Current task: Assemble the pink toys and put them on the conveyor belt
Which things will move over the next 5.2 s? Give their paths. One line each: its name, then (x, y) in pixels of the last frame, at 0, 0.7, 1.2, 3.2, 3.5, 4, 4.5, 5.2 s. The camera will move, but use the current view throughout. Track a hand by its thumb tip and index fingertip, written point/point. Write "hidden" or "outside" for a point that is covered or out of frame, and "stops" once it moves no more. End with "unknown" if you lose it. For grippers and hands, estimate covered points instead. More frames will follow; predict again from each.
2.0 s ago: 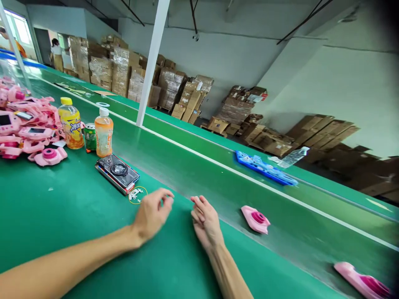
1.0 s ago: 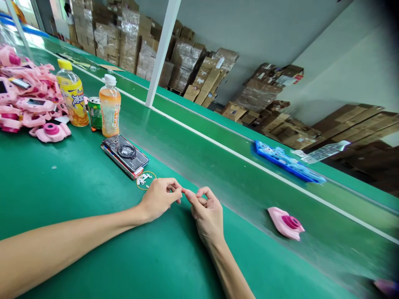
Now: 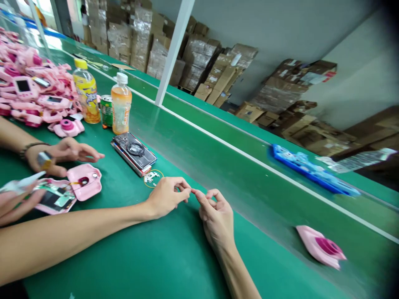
pink toy camera: (70, 189) (70, 189) (110, 233) outside outside outside outside outside
small silver battery with yellow tape: (45, 159) (45, 159) (73, 205) outside outside outside outside outside
left hand: (192, 190)/(190, 194) outside/(2, 226) (66, 213)/(75, 202) outside outside outside outside outside
right hand: (197, 191)/(208, 198) (116, 196)/(125, 199) (119, 230)/(133, 248) unknown

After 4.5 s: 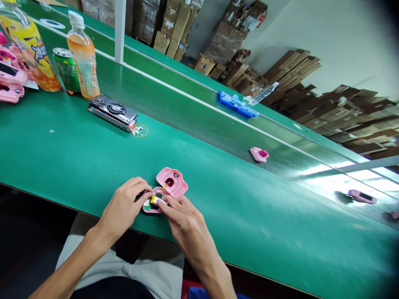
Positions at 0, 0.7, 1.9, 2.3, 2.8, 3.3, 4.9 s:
pink toy camera: (166, 189) (166, 192) (148, 182) (149, 191) (144, 192) (139, 180) (132, 165)
small silver battery with yellow tape: (157, 201) (163, 201) hidden (146, 197) (134, 193) (135, 195) hidden
left hand: (152, 190)/(153, 197) (152, 212)/(161, 197) (126, 175)/(135, 155) (138, 182)/(140, 158) (133, 169)/(144, 171) (145, 172)/(133, 157) (124, 155)/(121, 147)
right hand: (167, 208)/(151, 202) (167, 216)/(153, 199) (158, 173)/(143, 165) (145, 159)/(163, 168) (156, 176)/(147, 171) (152, 161)/(154, 167) (131, 160)/(140, 149)

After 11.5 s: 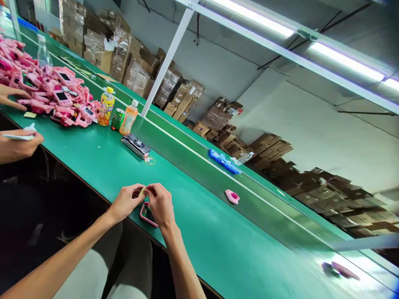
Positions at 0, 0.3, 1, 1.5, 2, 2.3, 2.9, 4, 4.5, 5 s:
pink toy camera: (148, 213) (148, 213) (155, 203) (159, 200) (156, 205) (157, 205) (155, 204) (153, 204) (144, 182) (148, 177)
small silver battery with yellow tape: (143, 191) (143, 193) (148, 195) (153, 205) (156, 200) (151, 206) (149, 205) (154, 211) hidden hidden
left hand: (149, 194)/(150, 193) (148, 196)/(151, 195) (150, 202)/(152, 193) (154, 211)/(164, 200) (149, 202)/(153, 205) (148, 200)/(150, 204) (148, 201)/(147, 206) (145, 214)/(158, 208) (134, 174)/(145, 171) (145, 172)/(154, 175)

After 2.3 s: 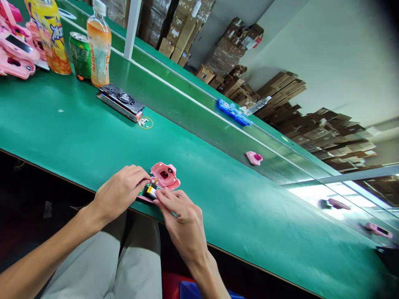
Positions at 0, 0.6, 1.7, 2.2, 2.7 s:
pink toy camera: (160, 182) (158, 181) (155, 179) (137, 159) (139, 151)
small silver battery with yellow tape: (152, 191) (149, 190) (157, 197) hidden hidden
left hand: (148, 179)/(150, 183) (148, 181)/(148, 185) (145, 197)/(162, 187) (112, 153)/(133, 142) (125, 150)/(147, 149)
right hand: (158, 199)/(148, 197) (154, 197)/(146, 195) (156, 157)/(168, 169) (144, 164)/(131, 151) (188, 150)/(171, 160)

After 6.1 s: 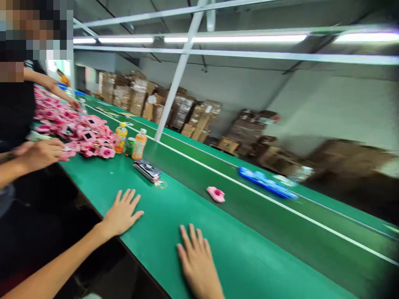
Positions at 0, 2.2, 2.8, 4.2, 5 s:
left hand: (141, 211)/(139, 196) (136, 208)/(136, 196) (134, 200)/(136, 205) (136, 201)/(138, 204) (137, 200)/(138, 207)
right hand: (179, 247)/(180, 230) (205, 204)/(211, 200) (202, 212)/(207, 207) stops

